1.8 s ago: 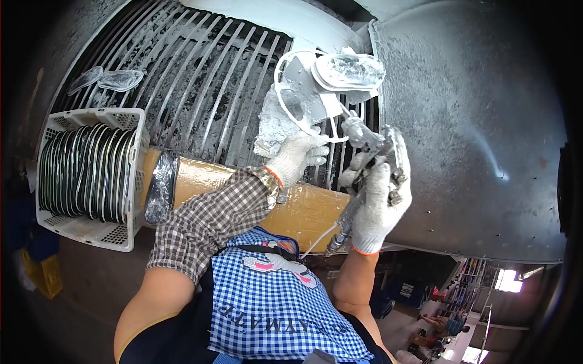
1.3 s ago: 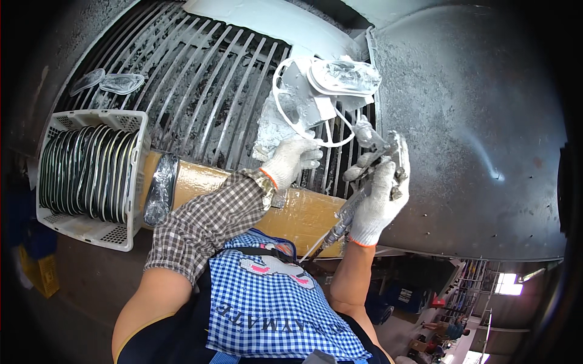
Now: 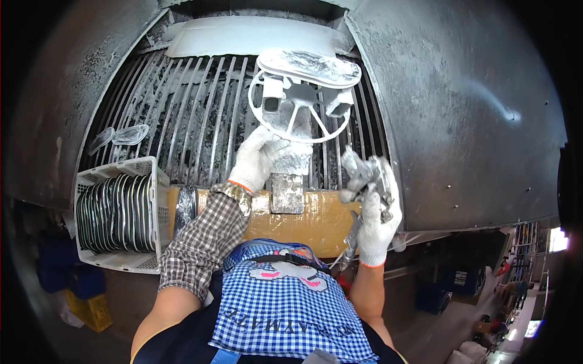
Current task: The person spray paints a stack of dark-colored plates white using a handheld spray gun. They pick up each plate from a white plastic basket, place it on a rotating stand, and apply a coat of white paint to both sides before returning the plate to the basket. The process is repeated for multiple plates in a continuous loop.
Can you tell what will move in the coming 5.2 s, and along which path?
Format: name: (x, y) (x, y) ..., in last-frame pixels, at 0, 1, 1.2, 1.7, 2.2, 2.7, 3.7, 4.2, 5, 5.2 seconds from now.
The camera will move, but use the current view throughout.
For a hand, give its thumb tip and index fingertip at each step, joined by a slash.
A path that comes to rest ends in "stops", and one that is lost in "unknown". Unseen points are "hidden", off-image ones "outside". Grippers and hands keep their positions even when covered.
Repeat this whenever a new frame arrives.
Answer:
paint spray gun: (369, 177) (372, 170) (372, 176) (365, 177) (361, 180) (359, 184) (360, 187) (361, 187) (349, 194) (350, 195)
white rotating wheel stand: (301, 100) (331, 109) stops
plastic-wrapped shoe sole: (308, 68) (310, 69) (312, 69) (311, 66) (313, 65) (310, 68) (310, 57) (296, 51) (213, 156) (219, 158)
left hand: (268, 132)/(277, 123) (329, 90)/(320, 81) (338, 90)/(327, 73) (331, 86)/(325, 70) (329, 88)/(324, 75) (315, 88)/(314, 83) (303, 62)/(309, 59) (300, 60)/(299, 58) (215, 156)/(215, 155) (217, 161)/(217, 161)
right hand: (370, 192)/(377, 161) (372, 175)/(380, 155) (372, 183)/(380, 162) (365, 182)/(373, 165) (360, 186)/(369, 168) (354, 191)/(364, 172) (353, 193)/(364, 175) (357, 192)/(365, 174) (354, 197)/(355, 186) (354, 197)/(354, 185)

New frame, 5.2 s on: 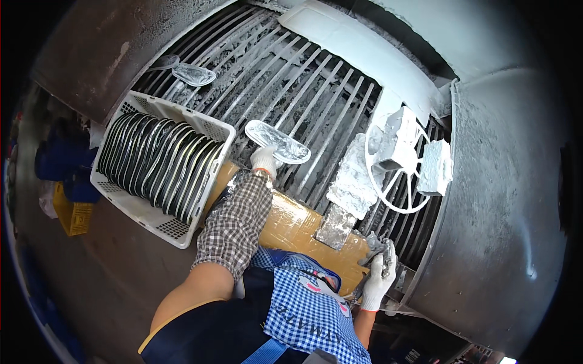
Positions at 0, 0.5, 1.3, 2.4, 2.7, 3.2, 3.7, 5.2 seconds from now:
paint spray gun: (379, 250) (379, 248) (374, 250) (388, 276) (391, 278) (392, 276) (392, 275) (443, 240)
plastic-wrapped shoe sole: (278, 142) (300, 125) stops
plastic-wrapped shoe sole: (223, 187) (223, 187) (237, 204) (459, 154) (448, 148) (442, 142) (457, 157) (444, 147)
left hand: (274, 145)/(275, 144) (288, 145)/(286, 141) (252, 175)/(244, 150) (423, 99)/(426, 90) (410, 107)/(420, 94) (408, 102)/(405, 89) (431, 153)/(435, 129) (357, 171)/(364, 158)
right hand: (380, 256)/(388, 242) (381, 253)/(390, 240) (368, 255)/(382, 240) (380, 276)/(395, 269) (384, 278)/(396, 270) (387, 277)/(400, 269) (385, 276)/(400, 267) (436, 255)/(449, 223)

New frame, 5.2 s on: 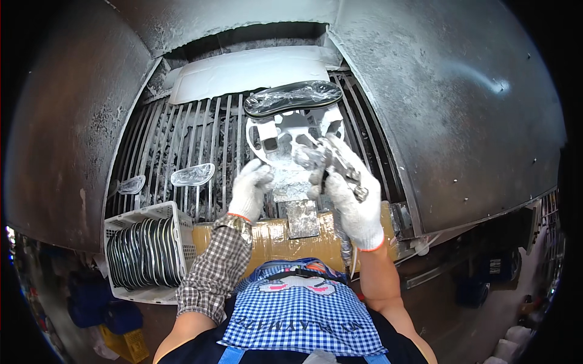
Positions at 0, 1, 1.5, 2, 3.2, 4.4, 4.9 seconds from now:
paint spray gun: (328, 161) (330, 145) (347, 142) (352, 142) (400, 144) (389, 159) (369, 159)
left hand: (262, 172)/(264, 159) (281, 175)/(289, 162) (280, 174)/(288, 161) (280, 173)/(287, 160) (245, 163)/(250, 153) (254, 165)/(259, 155) (233, 151)/(240, 145)
right hand: (327, 177)/(327, 144) (328, 155)/(335, 129) (343, 152)/(351, 128) (347, 153)/(355, 129) (397, 149)/(404, 129) (392, 163)/(392, 142) (372, 167)/(370, 142)

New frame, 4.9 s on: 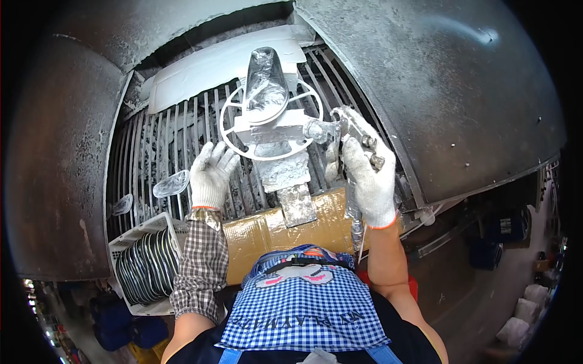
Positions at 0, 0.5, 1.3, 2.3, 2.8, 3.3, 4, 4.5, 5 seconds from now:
paint spray gun: (341, 135) (337, 120) (341, 108) (370, 110) (383, 124) (387, 138) (369, 141) (332, 123) (356, 115)
left hand: (206, 150)/(213, 143) (191, 133)/(205, 131) (228, 160)/(251, 152) (204, 154)/(224, 149) (208, 151)/(221, 154) (239, 157)/(262, 153) (205, 154)/(223, 148) (188, 134)/(205, 130) (213, 145)/(224, 151)
right hand: (344, 143)/(340, 115) (339, 127)/(337, 105) (347, 109)/(345, 91) (377, 111)/(375, 91) (390, 129)/(388, 107) (396, 140)/(392, 116) (377, 148)/(373, 121) (336, 127)/(330, 105) (351, 125)/(357, 99)

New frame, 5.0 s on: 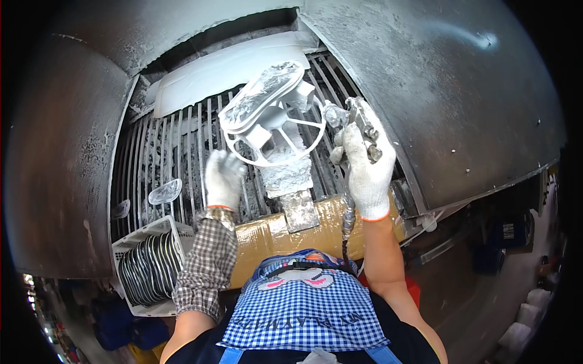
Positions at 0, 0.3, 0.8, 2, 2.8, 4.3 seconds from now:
paint spray gun: (352, 120) (308, 137) (352, 184) (371, 215) (373, 215) (367, 207)
white rotating wheel stand: (274, 121) (269, 123) (269, 123) (258, 122) stops
plastic-wrapped shoe sole: (261, 96) (261, 96) (261, 96) (231, 99) (216, 175) (192, 177)
left hand: (214, 150)/(225, 156) (237, 163)/(258, 158) (221, 160)/(242, 152) (241, 90)/(245, 90) (214, 174)/(218, 170) (146, 256)/(135, 261)
right hand: (346, 129)/(353, 104) (309, 152)/(312, 120) (348, 192)/(357, 171) (362, 222)/(365, 211) (367, 222)/(369, 209) (362, 211)/(361, 203)

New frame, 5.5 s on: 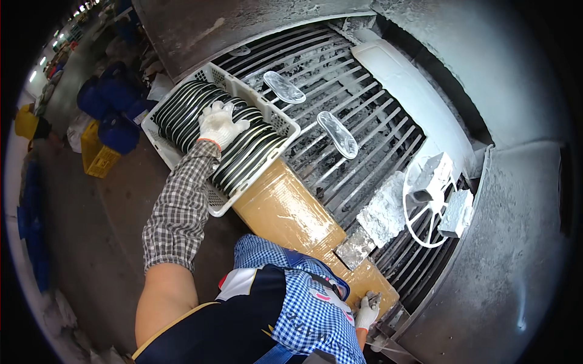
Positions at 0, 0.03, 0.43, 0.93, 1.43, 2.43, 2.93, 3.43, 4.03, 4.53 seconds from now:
small stack of dark soles: hidden hidden (215, 132) (216, 134) (222, 127) (303, 206) (299, 210) (303, 204) stops
plastic-wrapped shoe sole: hidden hidden hidden hidden hidden hidden hidden (291, 217) (454, 218) (463, 184)
left hand: (248, 126)/(230, 107) (247, 125)/(229, 106) (245, 127)/(231, 108) (237, 132)/(229, 107) (238, 120)/(230, 93) (297, 199)/(291, 165) (300, 209)/(304, 180) (310, 211)/(318, 203) (448, 186)/(451, 165) (455, 157)/(457, 143)

